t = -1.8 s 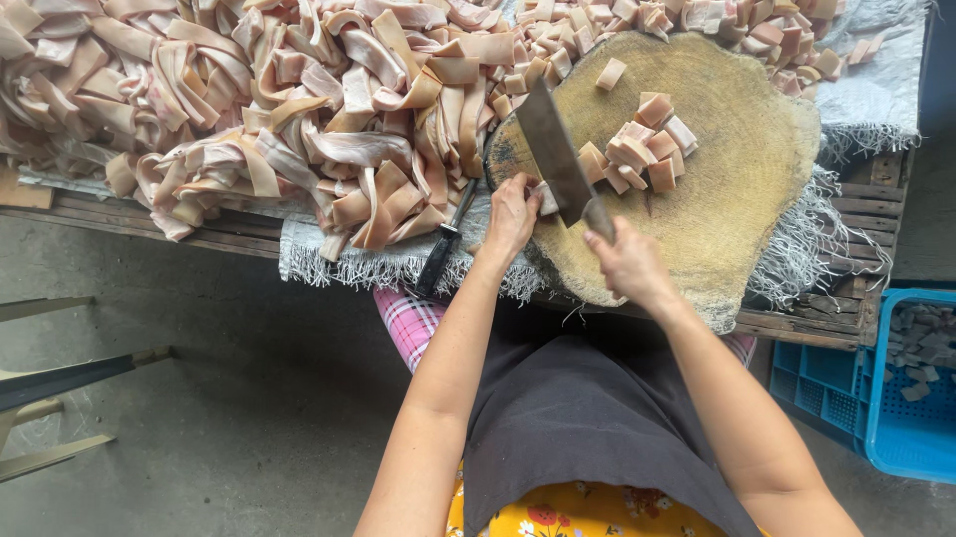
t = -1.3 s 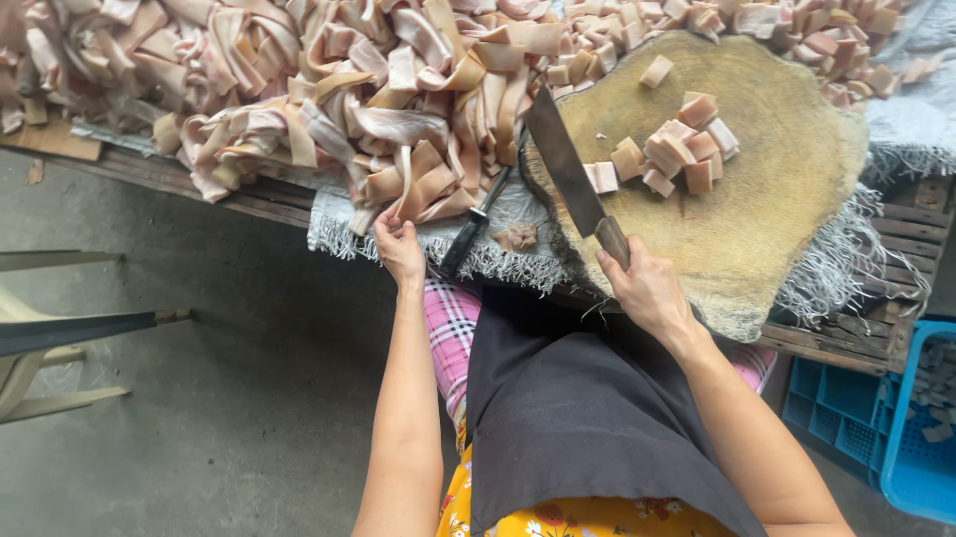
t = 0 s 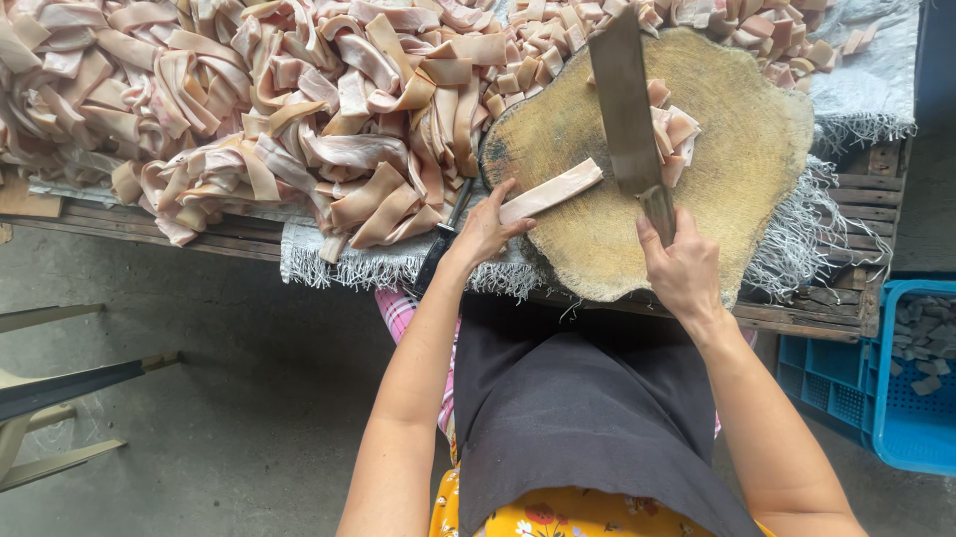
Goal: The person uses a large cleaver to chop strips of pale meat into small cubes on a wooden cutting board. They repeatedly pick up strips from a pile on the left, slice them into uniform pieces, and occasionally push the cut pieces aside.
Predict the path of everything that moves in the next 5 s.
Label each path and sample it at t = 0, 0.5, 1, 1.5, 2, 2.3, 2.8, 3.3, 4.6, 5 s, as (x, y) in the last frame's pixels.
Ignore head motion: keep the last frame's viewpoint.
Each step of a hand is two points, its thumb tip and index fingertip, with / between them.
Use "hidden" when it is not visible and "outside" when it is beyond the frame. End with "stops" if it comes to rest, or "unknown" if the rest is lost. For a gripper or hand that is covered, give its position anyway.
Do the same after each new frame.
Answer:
large cleaver: (627, 112) (588, 144) (622, 69) (607, 132) (571, 145) (621, 83) (590, 124) (569, 154) (616, 141) (627, 178)
pale meat strip: (550, 191) (538, 197) (520, 181) (522, 178) (537, 187) (548, 181) (544, 186) (543, 190) hidden hidden
left hand: (530, 222)/(511, 180) (506, 205)/(500, 198) (487, 193)/(484, 184) (489, 188)/(489, 178) (511, 190)/(509, 181) (522, 189)/(519, 179) (526, 188)/(524, 179) (531, 191)/(529, 185) (537, 181)/(539, 145) (577, 157)/(563, 143)
right hand: (641, 221)/(658, 224) (614, 224)/(632, 221) (626, 189)/(648, 176) (625, 212)/(641, 213) (597, 221)/(616, 220) (630, 201)/(646, 197) (617, 217)/(635, 214) (602, 236)/(616, 241) (629, 248)/(641, 249) (632, 270)/(652, 271)

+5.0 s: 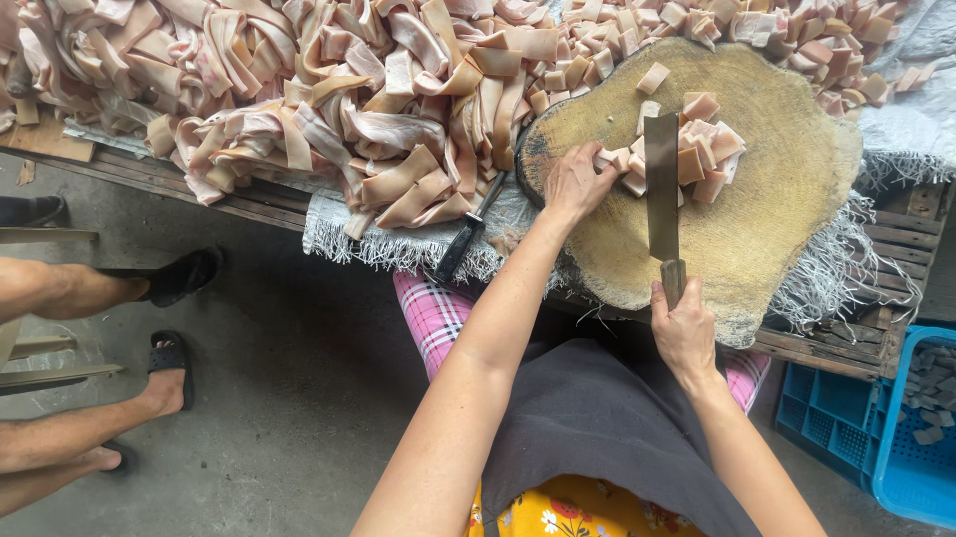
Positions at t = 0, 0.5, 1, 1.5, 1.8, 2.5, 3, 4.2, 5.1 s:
large cleaver: (662, 191) (659, 189) (647, 174) (603, 164) (603, 159) (612, 156) (613, 160) (672, 175) (834, 152)
bunch of long meat strips: (409, 188) (409, 188) (409, 188) (409, 188) (409, 188) (409, 188) (400, 193) (588, 185) (649, 164)
left hand: (612, 165)/(599, 149) (588, 156)/(591, 164) (419, 188)/(419, 176) (397, 185)/(393, 173) (442, 201)/(432, 165) (310, 269)/(309, 270) (452, 199)/(437, 180) (561, 149)/(565, 140) (549, 139)/(538, 95)
right hand: (655, 284)/(675, 287) (651, 282)/(668, 286) (649, 277)/(663, 278) (623, 248)/(644, 246) (623, 242)/(649, 239) (626, 240)/(653, 239) (626, 246)/(654, 242) (677, 260)/(701, 262) (778, 276)/(779, 282)

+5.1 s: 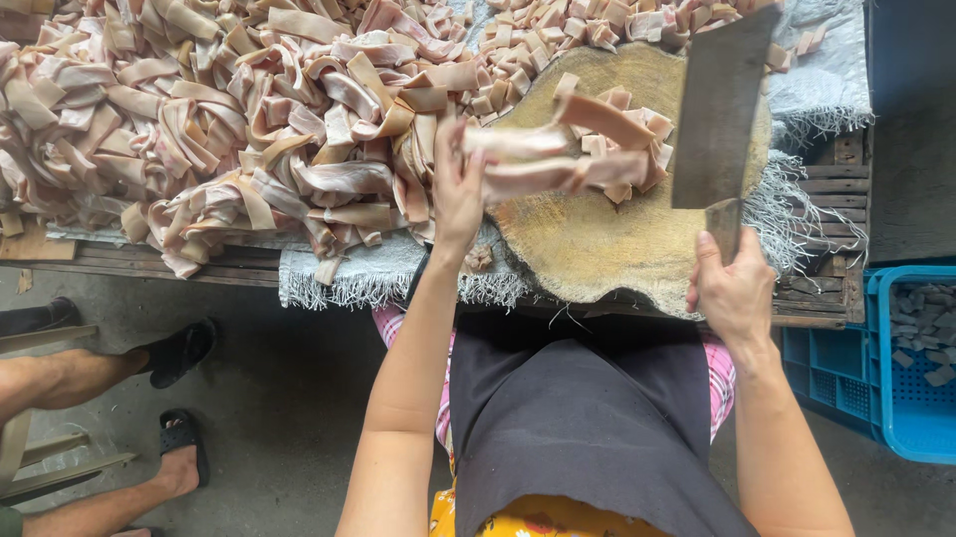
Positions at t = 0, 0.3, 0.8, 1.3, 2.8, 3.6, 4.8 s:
large cleaver: (720, 116) (559, 174) (530, 174) (517, 174) (528, 101) (609, 128) (698, 166)
bunch of long meat strips: (553, 154) (517, 182) (501, 192) (484, 195) hidden hidden hidden
curved pink meat strip: hidden hidden hidden hidden (562, 169) (562, 169) (487, 174)
pale fatty meat strip: hidden hidden hidden hidden (530, 190) (530, 190) (472, 213)
left hand: (478, 151)/(461, 115) (464, 211)/(452, 190) (487, 241)/(471, 223) (438, 226)/(427, 208) (474, 178)/(452, 143) (453, 219)/(457, 201) (464, 158)/(458, 161)
right hand: (700, 234)/(707, 240) (592, 265)/(604, 269) (556, 253)/(577, 246) (560, 238)/(580, 225) (558, 218)/(575, 207) (627, 225)/(647, 219) (669, 253)/(686, 259)

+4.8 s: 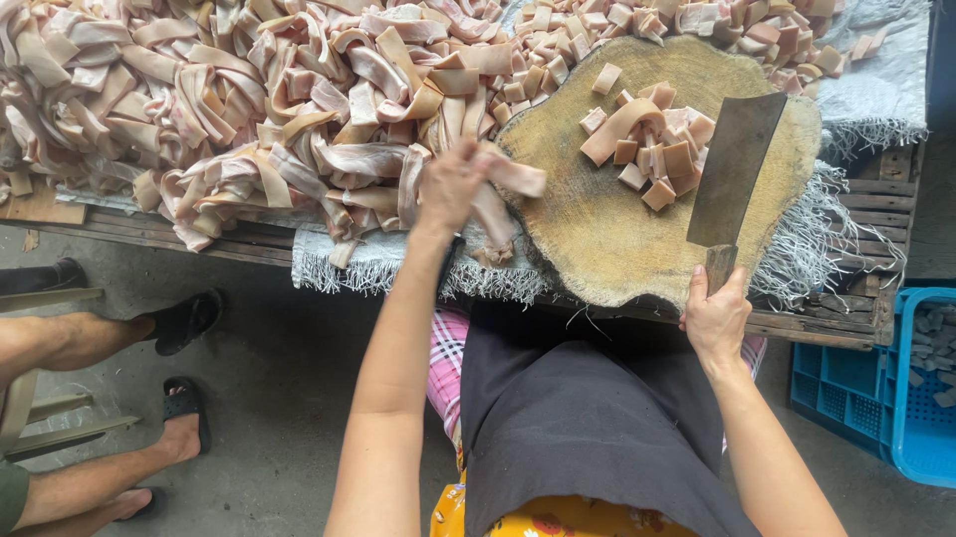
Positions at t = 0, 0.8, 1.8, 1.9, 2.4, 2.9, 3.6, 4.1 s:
large cleaver: (733, 176) (725, 183) (596, 91) (562, 149) (636, 76) (620, 85) (601, 93) (595, 85)
tan-skinned meat strip: (617, 128) (619, 122) (537, 190) (533, 190) (538, 184) (544, 188) (554, 189) (565, 181)
curved pink meat strip: (511, 175) (443, 182) stops
pale fatty meat strip: (491, 213) (397, 203) stops
left hand: (485, 154)/(479, 156) (582, 150)/(587, 131) (505, 200)/(497, 193) (504, 198)/(496, 192) (511, 194)/(504, 186) (524, 191)/(517, 186) (537, 189)/(532, 183) (537, 180)/(532, 166)
right hand: (696, 266)/(712, 272) (689, 268)/(704, 273) (610, 219)/(631, 211) (591, 222)/(614, 216) (627, 191)/(649, 176) (629, 200)/(648, 187) (605, 213)/(625, 207) (617, 203)/(637, 188)

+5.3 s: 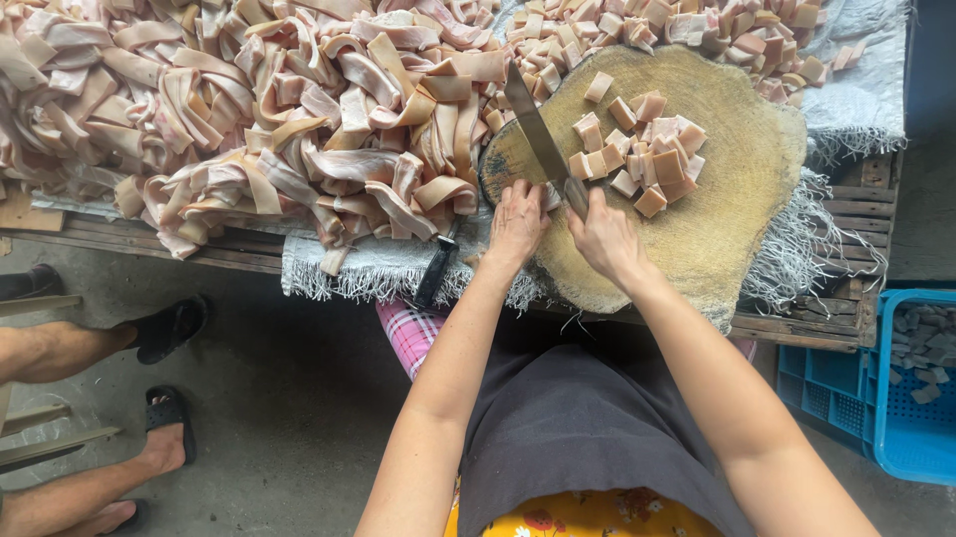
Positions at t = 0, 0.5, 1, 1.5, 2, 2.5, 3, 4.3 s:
large cleaver: (538, 134) (592, 158) (543, 161) (580, 126) (627, 164) (627, 165) (644, 94) (646, 94)
curved pink meat strip: (445, 189) (445, 189) (445, 189) (445, 189) (446, 189) (547, 189) stops
small heap of meat cubes: (651, 154) (651, 154) (651, 154) (651, 154) (660, 156) (673, 148) stops
left hand: (542, 220)/(540, 188) (554, 208)/(542, 169) (530, 194)/(527, 170) (464, 192)/(453, 168) (442, 195)/(431, 183) (507, 165)/(510, 178) (512, 195)/(503, 188) (526, 193)/(519, 190)
right hand: (572, 209)/(594, 202) (616, 245)/(633, 238) (580, 241)/(602, 231) (606, 239)/(621, 231) (647, 247)/(670, 242) (647, 246)/(666, 248) (654, 216)/(678, 204) (638, 204)/(657, 197)

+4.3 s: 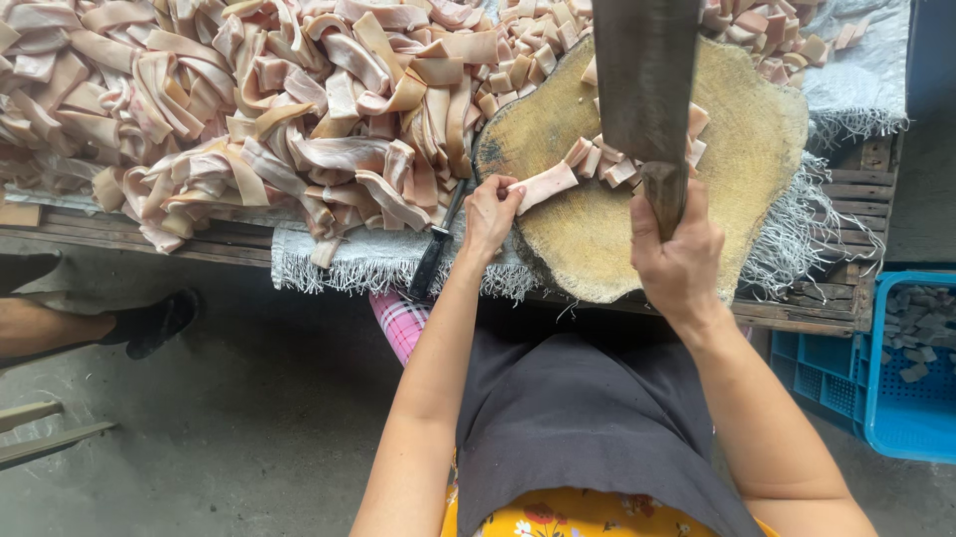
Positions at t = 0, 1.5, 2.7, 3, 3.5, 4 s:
large cleaver: (645, 87) (534, 157) (620, 164) (619, 161) (616, 162) (567, 156)
pale fatty meat strip: (391, 200) (391, 200) (391, 199) (427, 155) (550, 199) (543, 206)
small heap of meat cubes: (690, 142) (690, 142) (659, 144) stops
left hand: (519, 187)/(512, 183) (526, 191)/(519, 185) (412, 204)/(394, 195) (435, 180)/(435, 156) (510, 199)/(505, 192) (501, 206)/(494, 200)
right hand: (635, 202)/(655, 195) (570, 245)/(592, 235) (638, 256)/(664, 252) (642, 249)/(668, 242) (645, 248)/(663, 245) (601, 242)/(624, 232)

